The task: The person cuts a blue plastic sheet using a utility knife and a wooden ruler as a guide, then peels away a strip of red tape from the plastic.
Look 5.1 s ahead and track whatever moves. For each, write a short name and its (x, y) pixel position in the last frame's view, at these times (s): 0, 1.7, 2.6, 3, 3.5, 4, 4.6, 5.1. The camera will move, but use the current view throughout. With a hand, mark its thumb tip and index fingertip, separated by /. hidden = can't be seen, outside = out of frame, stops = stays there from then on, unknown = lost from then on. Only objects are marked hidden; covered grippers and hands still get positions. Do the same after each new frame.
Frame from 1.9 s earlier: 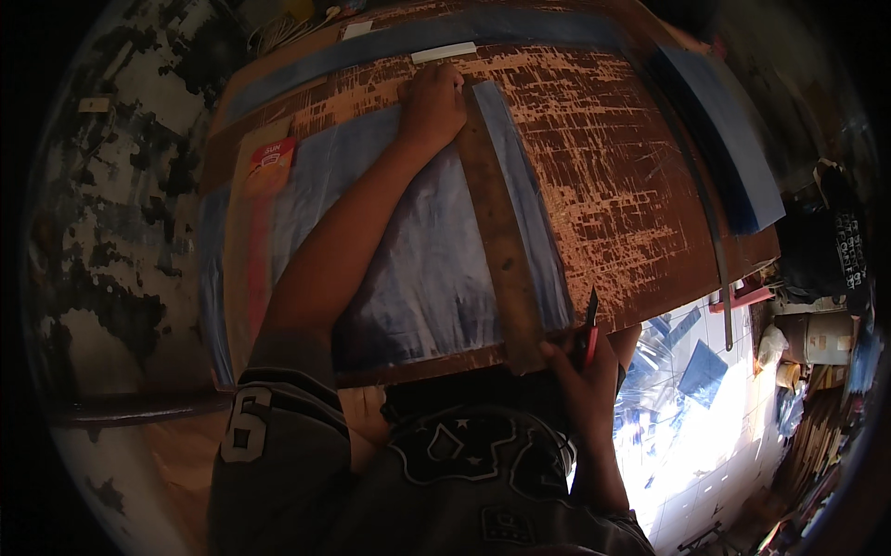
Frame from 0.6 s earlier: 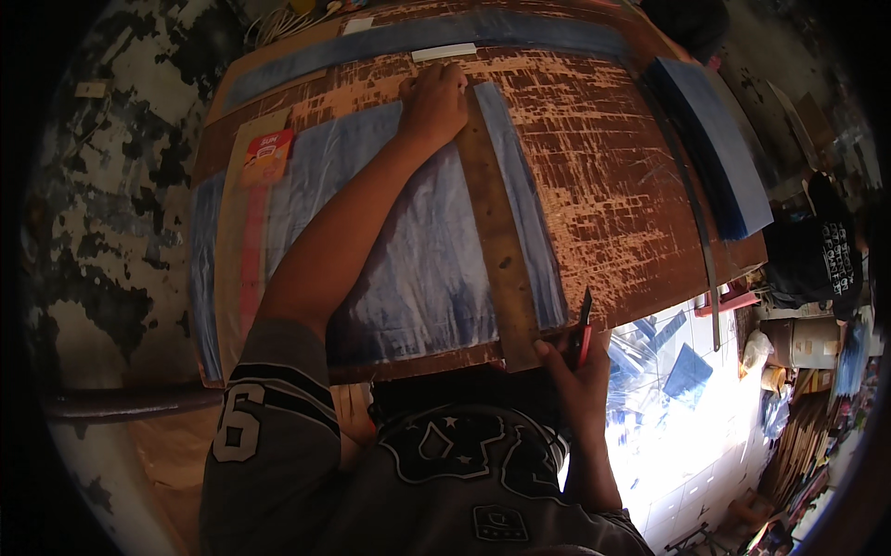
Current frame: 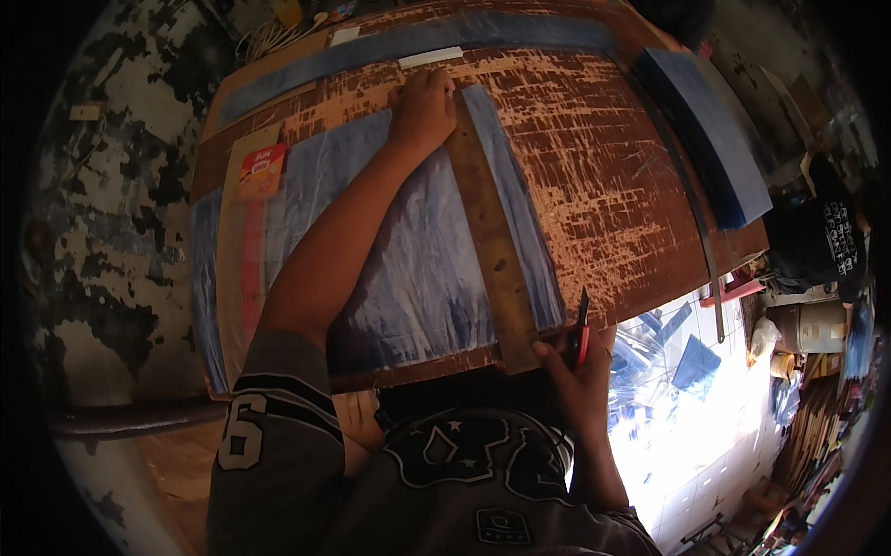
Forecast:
red and black utility knife: (582, 331) (615, 337) (665, 344) (659, 338) (653, 341) (650, 339) (658, 340) (658, 339)
left hand: (444, 97)/(449, 86) (379, 228)/(380, 204) outside outside outside outside (453, 538)/(481, 513) (444, 535)/(460, 499)
right hand: (539, 345)/(560, 345) (589, 336)/(592, 332) (643, 340)/(638, 338) (638, 336)/(631, 344) stops

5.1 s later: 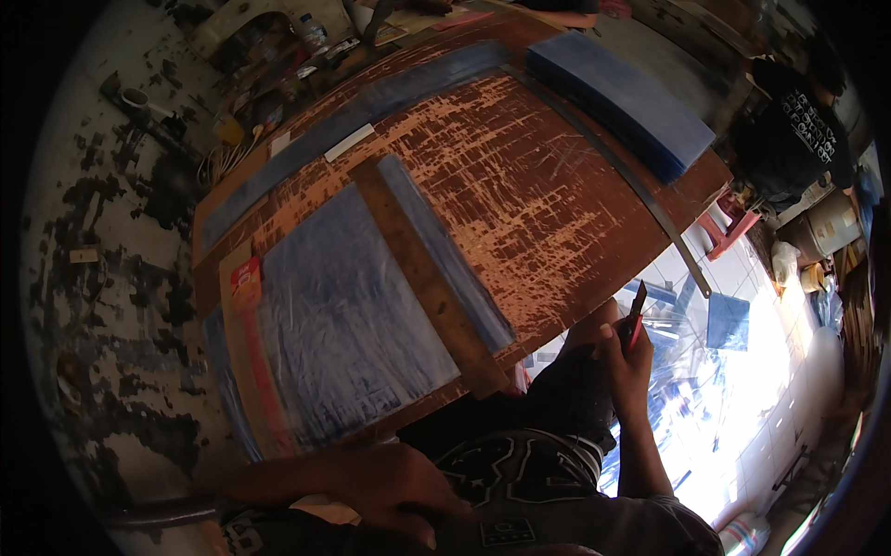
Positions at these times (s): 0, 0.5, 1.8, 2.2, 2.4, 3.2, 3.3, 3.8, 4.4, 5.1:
red and black utility knife: (633, 320) (644, 323) (637, 321) (641, 317) (635, 319) (618, 328) (614, 315) (435, 181) (398, 169) (408, 197)
left hand: (436, 547)/(456, 516) (392, 378)/(395, 379) (408, 250)/(382, 210) (410, 248)/(383, 213) (413, 256)/(382, 212) (418, 277)/(383, 212) (422, 275)/(388, 213) (429, 273)/(390, 212) unknown
right hand: (608, 324)/(609, 337) (617, 329)/(619, 345) (601, 332)/(611, 343) (605, 330)/(615, 338) (600, 336)/(610, 341) (603, 359)/(607, 331) (602, 343)/(602, 320) (444, 195)/(428, 165) (406, 176)/(393, 159) (421, 203)/(407, 185)

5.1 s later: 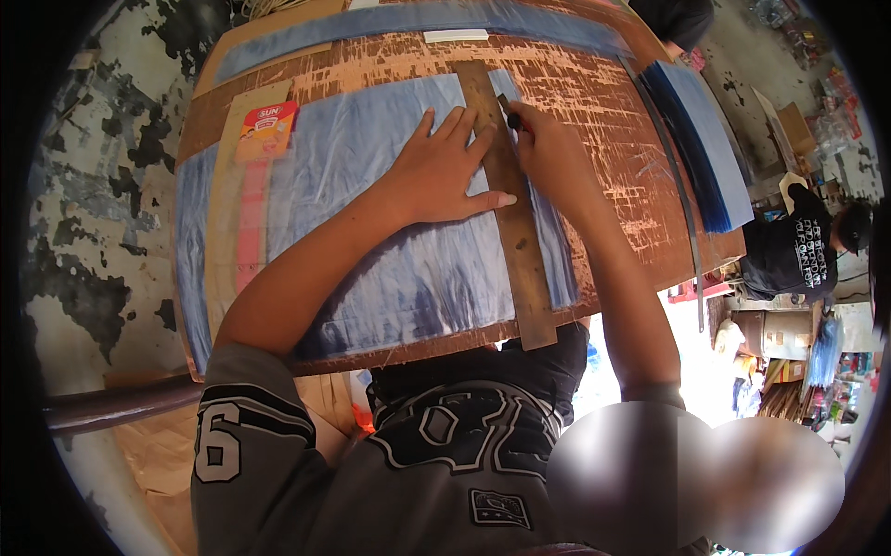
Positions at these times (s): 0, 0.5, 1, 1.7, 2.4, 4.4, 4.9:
red and black utility knife: (515, 120) (542, 225) (563, 340) (560, 129) (507, 90) (550, 113) (507, 88)
left hand: (505, 201)/(486, 125) (504, 200)/(487, 121) (498, 199)/(483, 121) (501, 198)/(482, 123) (507, 200)/(488, 126) (500, 229)/(485, 124) (501, 234)/(483, 128)
right hand: (529, 132)/(517, 107) (555, 251)/(550, 214) (577, 381)/(575, 339) (566, 153)/(566, 115) (515, 100)/(506, 78) (559, 129)/(552, 99) (516, 98)/(507, 77)

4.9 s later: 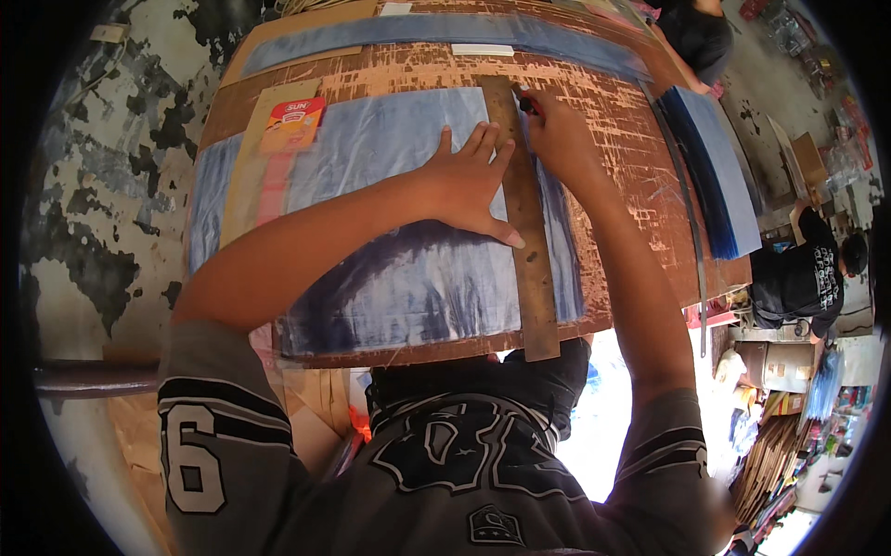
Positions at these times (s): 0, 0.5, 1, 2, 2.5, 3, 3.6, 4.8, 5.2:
red and black utility knife: (528, 104) (529, 115) (561, 292) (606, 342) (578, 331) stops
left hand: (512, 246)/(502, 141) (515, 243)/(503, 137) (512, 245)/(502, 136) (499, 245)/(494, 138) (503, 224)/(500, 135) unknown
right hand: (536, 114)/(528, 94) (536, 127)/(531, 110) (575, 333)/(574, 292) (586, 349)/(596, 334) (545, 343)/(548, 349) (549, 338)/(545, 343) stops

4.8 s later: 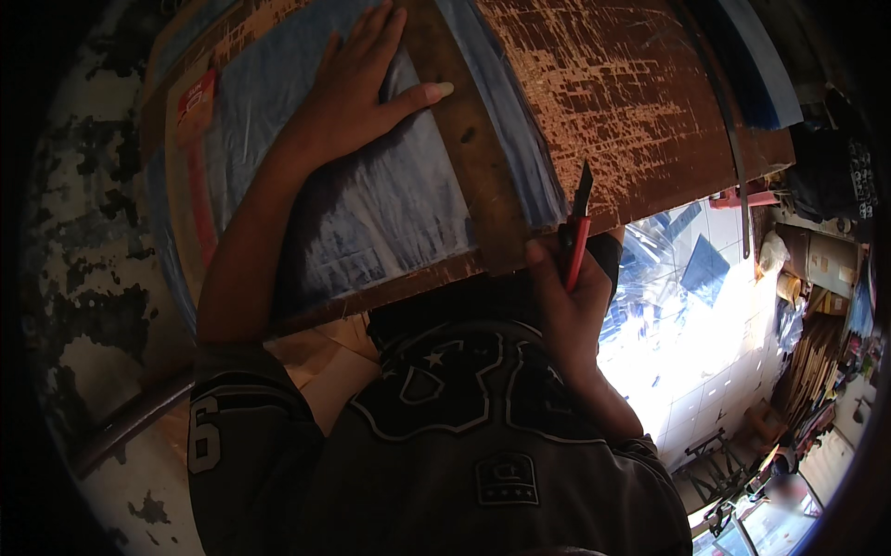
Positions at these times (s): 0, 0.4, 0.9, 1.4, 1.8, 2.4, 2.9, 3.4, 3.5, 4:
red and black utility knife: (576, 231) (577, 230) (573, 228) (570, 227) (562, 227) (589, 246) (584, 251) (581, 256) (581, 257) (588, 262)
right hand: (532, 248)/(530, 252) (534, 247)/(531, 251) (533, 244)/(532, 246) (533, 244)/(529, 254) (525, 243)/(522, 246) (553, 256)/(552, 257) (558, 259)/(548, 265) (552, 266)/(543, 266) stops

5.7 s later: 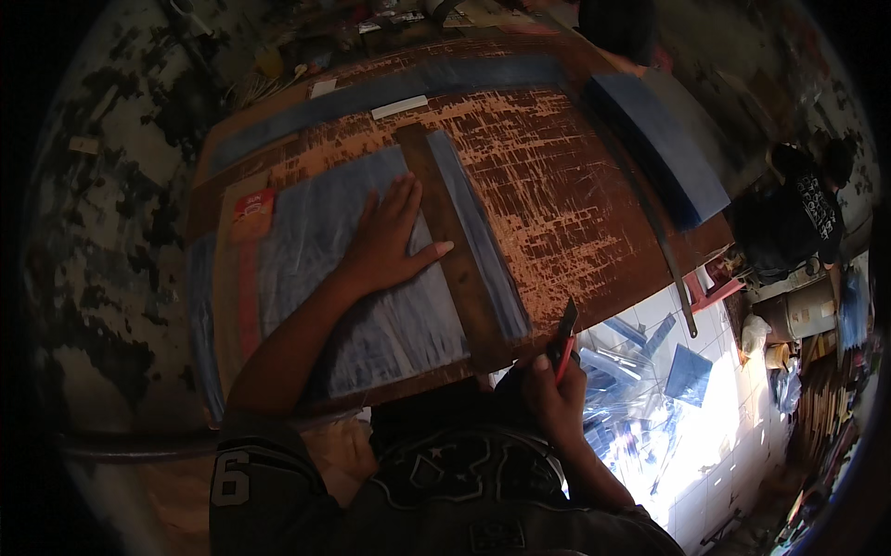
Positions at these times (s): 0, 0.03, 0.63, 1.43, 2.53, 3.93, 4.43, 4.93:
red and black utility knife: (564, 345) (564, 344) (581, 333) (600, 324) (591, 323) (623, 325) (619, 328) (627, 326)
right hand: (536, 357)/(522, 361) (537, 358)/(523, 361) (558, 342)/(543, 356) (580, 335)/(563, 358) (570, 336)/(554, 357) (608, 334)/(592, 348) stops

